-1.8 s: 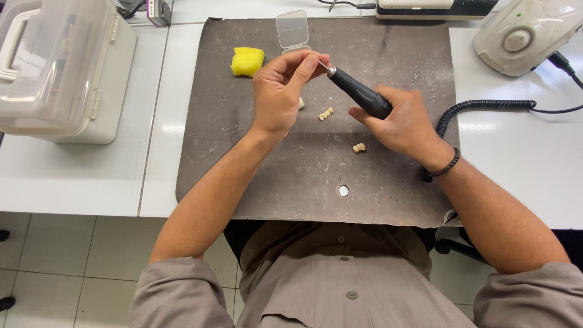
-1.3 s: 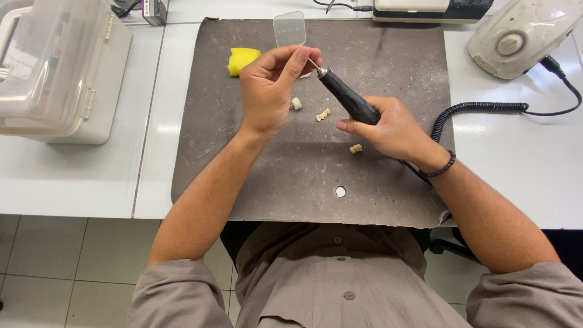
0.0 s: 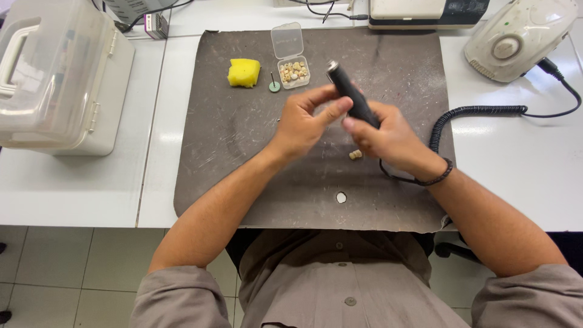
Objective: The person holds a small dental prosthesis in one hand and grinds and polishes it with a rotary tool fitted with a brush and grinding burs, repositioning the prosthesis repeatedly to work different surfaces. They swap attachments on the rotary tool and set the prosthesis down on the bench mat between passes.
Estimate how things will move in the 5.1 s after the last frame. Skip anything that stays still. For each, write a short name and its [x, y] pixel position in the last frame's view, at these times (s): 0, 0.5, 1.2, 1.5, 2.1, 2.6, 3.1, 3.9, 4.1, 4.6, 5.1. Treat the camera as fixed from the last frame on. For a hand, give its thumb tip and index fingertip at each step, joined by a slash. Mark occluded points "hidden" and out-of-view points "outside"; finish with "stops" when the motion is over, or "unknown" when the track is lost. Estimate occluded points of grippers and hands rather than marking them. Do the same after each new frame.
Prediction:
black rotary handpiece: [353, 97] [403, 77] [365, 116] [358, 111] [472, 67] [376, 128] [413, 104] [486, 101] [454, 117] [452, 127] [454, 130]
small ivory dental prosthesis: [355, 154] hidden hidden hidden [318, 105] [336, 107] [356, 110] [345, 98] [344, 107] [350, 110] [351, 113]
left hand: [343, 102]/[352, 86] [358, 160]/[362, 151] [359, 135]/[363, 104] [354, 138]/[377, 126] [299, 75]/[331, 71] [330, 116]/[341, 83] [354, 122]/[359, 102] [340, 110]/[345, 90] [345, 119]/[348, 98] [343, 119]/[351, 104] [342, 121]/[353, 107]
right hand: [350, 123]/[347, 126] [378, 93]/[398, 102] [346, 118]/[358, 114] [378, 97]/[365, 92] [507, 50]/[448, 28] [343, 130]/[357, 119] [373, 103]/[393, 85] [418, 95]/[424, 85] [384, 116]/[385, 101] [368, 121]/[375, 109] [370, 120]/[378, 110]

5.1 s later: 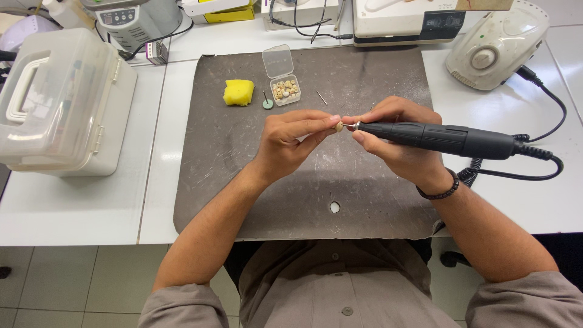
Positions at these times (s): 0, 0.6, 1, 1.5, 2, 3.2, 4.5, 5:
black rotary handpiece: [435, 138] [437, 138] [437, 132] [437, 134] [433, 141] [433, 143] [433, 148] [433, 150]

